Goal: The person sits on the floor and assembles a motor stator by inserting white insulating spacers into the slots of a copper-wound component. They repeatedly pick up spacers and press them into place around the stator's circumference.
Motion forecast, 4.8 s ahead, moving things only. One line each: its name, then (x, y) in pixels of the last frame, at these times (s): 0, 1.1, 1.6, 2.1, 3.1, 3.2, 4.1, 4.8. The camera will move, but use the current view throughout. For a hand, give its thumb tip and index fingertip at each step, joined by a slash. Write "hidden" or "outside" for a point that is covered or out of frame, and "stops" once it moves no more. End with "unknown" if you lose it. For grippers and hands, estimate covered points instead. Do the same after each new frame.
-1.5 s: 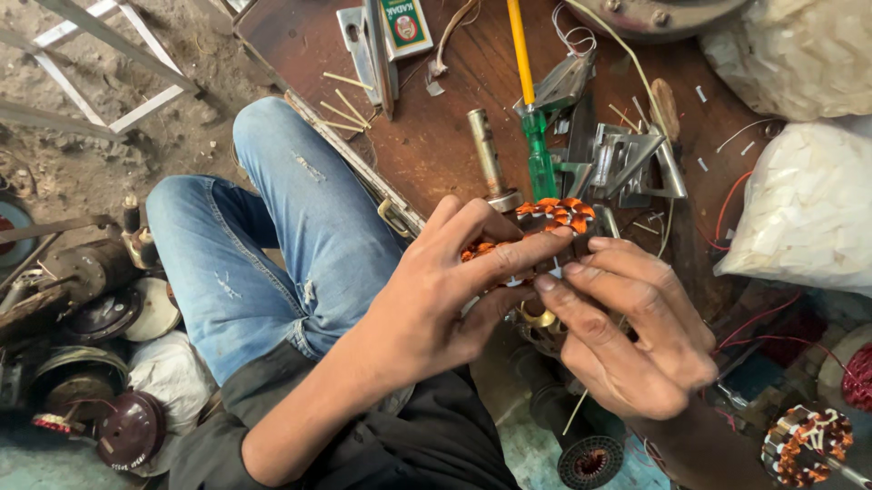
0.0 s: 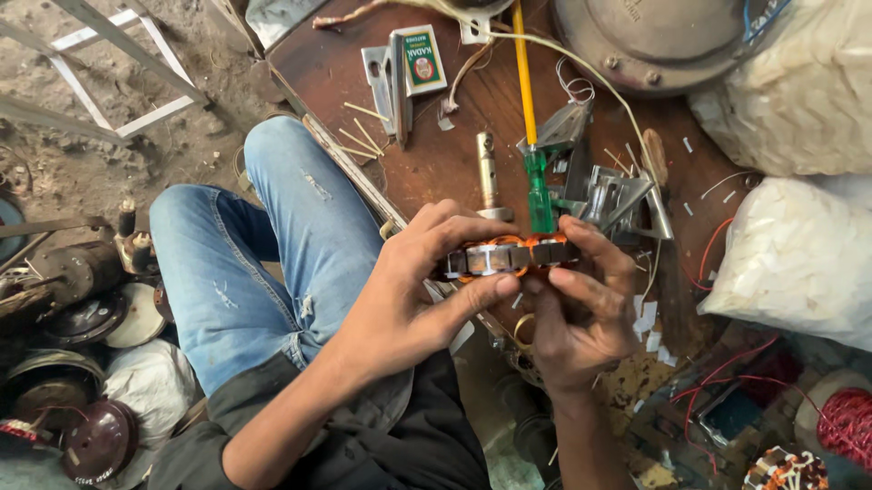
copper-wound stator with shaft: (507, 256) (510, 290) (495, 268) (481, 247) (507, 266) (506, 262) (510, 263) (507, 280)
white insulating spacer: hidden hidden hidden hidden (636, 317) (569, 309) (531, 293) (534, 306)
left hand: (508, 295)/(505, 230) (501, 329)/(500, 277) unknown
right hand: (534, 271)/(560, 274) (629, 356)/(645, 337) unknown

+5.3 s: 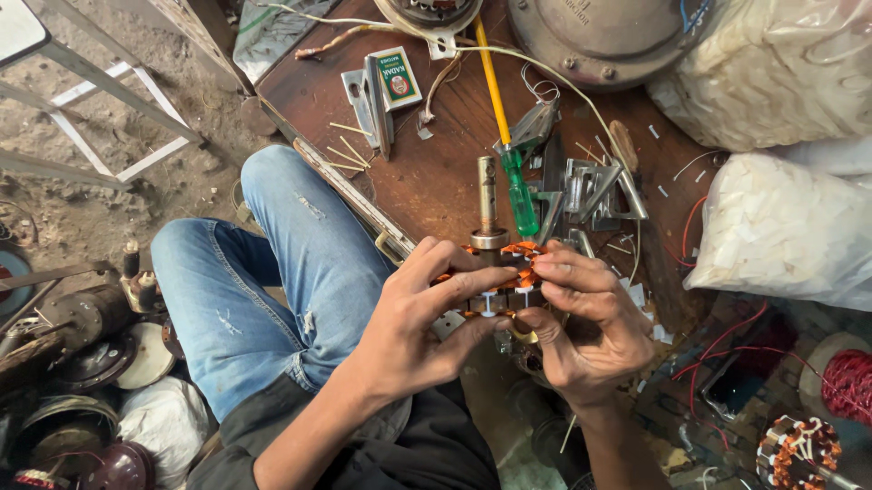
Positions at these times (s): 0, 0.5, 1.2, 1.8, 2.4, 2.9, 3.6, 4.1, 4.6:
copper-wound stator with shaft: (497, 279) (491, 247) (482, 279) (480, 278) (492, 276) (493, 268) (496, 268) (498, 269) (498, 285)
white insulating spacer: (526, 295) (479, 247) hidden hidden hidden hidden hidden hidden hidden
white insulating spacer: hidden hidden hidden hidden (665, 321) (535, 293) (524, 297) (524, 295) (521, 314)
left hand: (501, 329)/(509, 269) (496, 281)/(486, 217) (477, 313)/(472, 266) (479, 314)/(471, 269) (487, 310)/(481, 262) (501, 304)/(486, 255) (500, 308)/(489, 257) (501, 309)/(499, 254) (487, 331)/(500, 274)
right hand: (522, 307)/(548, 288) (519, 259)/(540, 257) (639, 307)/(649, 288) (620, 324)/(633, 322) (678, 322)/(682, 309) (539, 297)/(539, 298) (550, 323)/(522, 301) (537, 305)/(519, 295) (522, 322)/(553, 292)

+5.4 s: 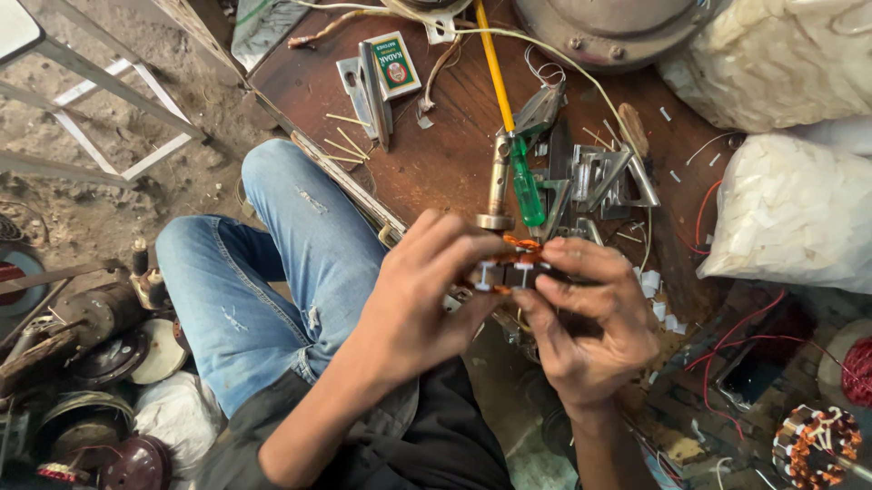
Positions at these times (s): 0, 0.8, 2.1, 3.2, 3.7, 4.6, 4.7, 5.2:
copper-wound stator with shaft: (507, 268) (488, 264) (481, 268) (495, 258) (498, 255) (504, 256) (504, 257) (492, 274)
white insulating spacer: hidden hidden (610, 305) (541, 282) (533, 285) (533, 275) (536, 272) (526, 301)
left hand: (498, 296)/(503, 245) (492, 295)/(476, 249) (484, 310)/(473, 258) (506, 296)/(486, 244) (508, 299)/(482, 250) (506, 302)/(498, 242) (505, 305)/(497, 245) (495, 332)/(502, 269)
right hand: (520, 290)/(544, 284) (532, 283)/(523, 279) (609, 321)/(628, 301) (547, 289)/(555, 292) (551, 285)/(544, 286) (554, 288)/(525, 275) (548, 284)/(529, 274) (516, 310)/(549, 288)

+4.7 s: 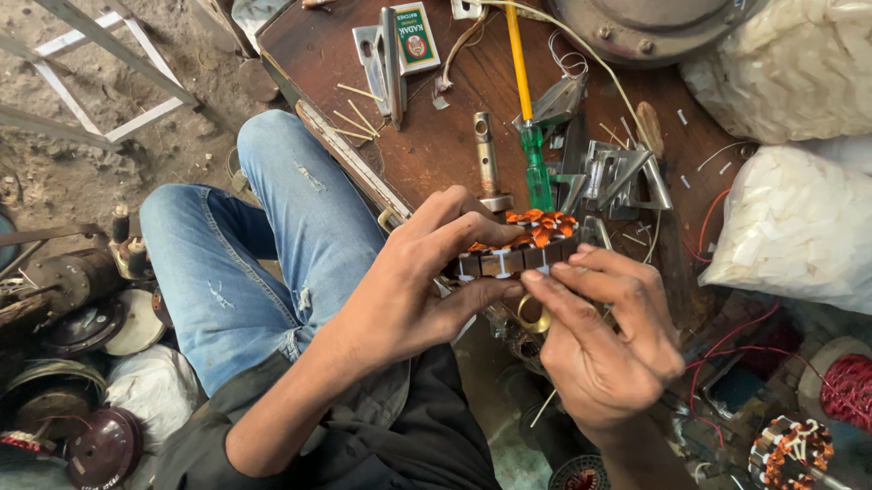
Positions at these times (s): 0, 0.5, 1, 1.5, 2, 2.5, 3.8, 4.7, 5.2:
copper-wound stator with shaft: (514, 250) (499, 267) (497, 267) (504, 263) (503, 269) (501, 273) (493, 248) stops
white insulating spacer: (544, 268) (531, 297) (529, 289) (525, 295) (526, 295) (522, 292) hidden hidden hidden
left hand: (510, 300)/(508, 237) (496, 326)/(511, 263) (491, 322)/(508, 257) (503, 329)/(524, 271) (503, 327)/(519, 264) (497, 328)/(517, 266) (500, 294)/(497, 232) (499, 293)/(497, 236) (507, 293)/(502, 233)
right hand: (554, 281)/(538, 270) (520, 306)/(555, 286) (522, 300)/(553, 282) (535, 309)/(546, 288) (521, 303)/(534, 291) (516, 303)/(535, 294) (529, 284)/(537, 278) (649, 304)/(663, 292) (538, 289)/(529, 291)

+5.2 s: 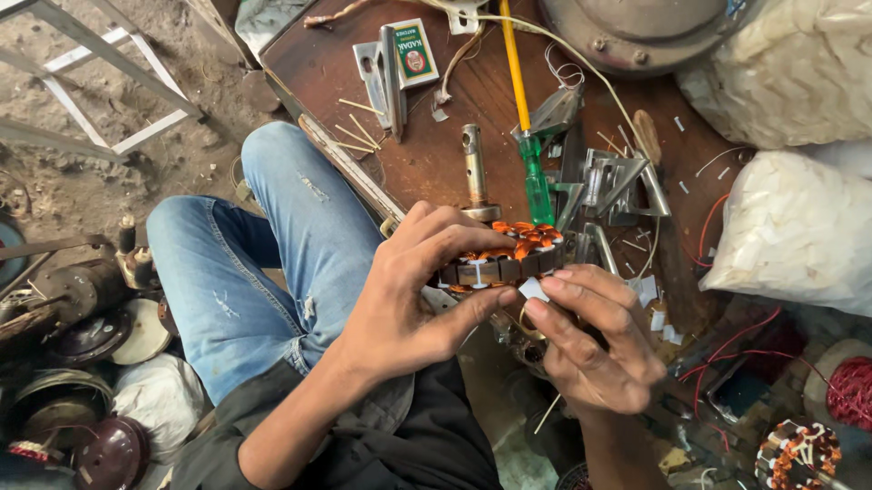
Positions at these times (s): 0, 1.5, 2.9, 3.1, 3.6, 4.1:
copper-wound stator with shaft: (497, 257) (504, 272) (504, 268) (502, 270) (480, 256) (465, 187)
left hand: (507, 301)/(500, 243) (503, 337)/(528, 270) (499, 331)/(524, 263) (493, 329)/(515, 265) (456, 331)/(515, 304) (412, 268)/(422, 232)
right hand: (538, 296)/(529, 299) (528, 313)/(557, 292) (519, 310)/(547, 293) (521, 314)/(548, 293) (503, 208)/(496, 189) (469, 212)/(470, 187)

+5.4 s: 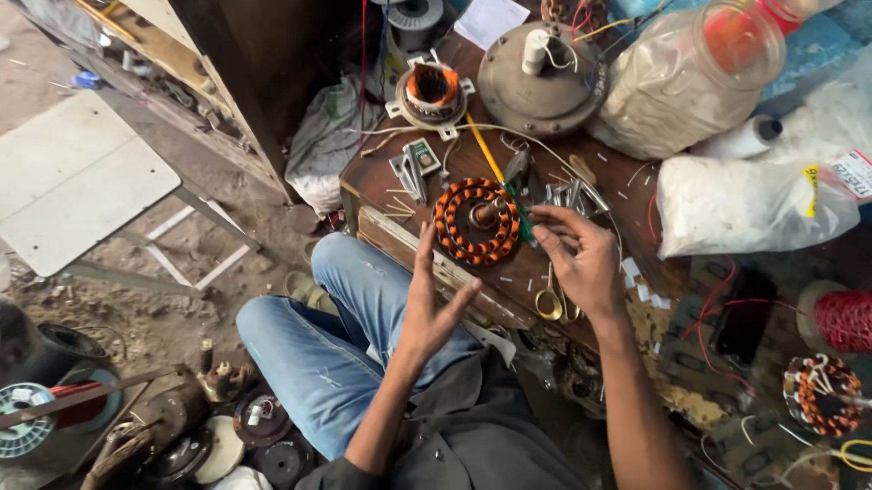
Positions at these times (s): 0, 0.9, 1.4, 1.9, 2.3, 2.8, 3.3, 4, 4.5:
left hand: (478, 284)/(431, 225) (479, 253)/(457, 228) (470, 332)/(471, 325) (429, 379)/(448, 367) (441, 296)/(429, 270) (494, 308)/(461, 259) (472, 280)/(451, 248) (467, 244)/(464, 221) (463, 255)/(456, 246)
right hand: (536, 231)/(535, 210) (500, 221)/(493, 203) (504, 251)/(505, 231) (502, 256)/(503, 242) (483, 251)/(494, 238) (487, 245)/(498, 239) (495, 252)/(508, 241) stops

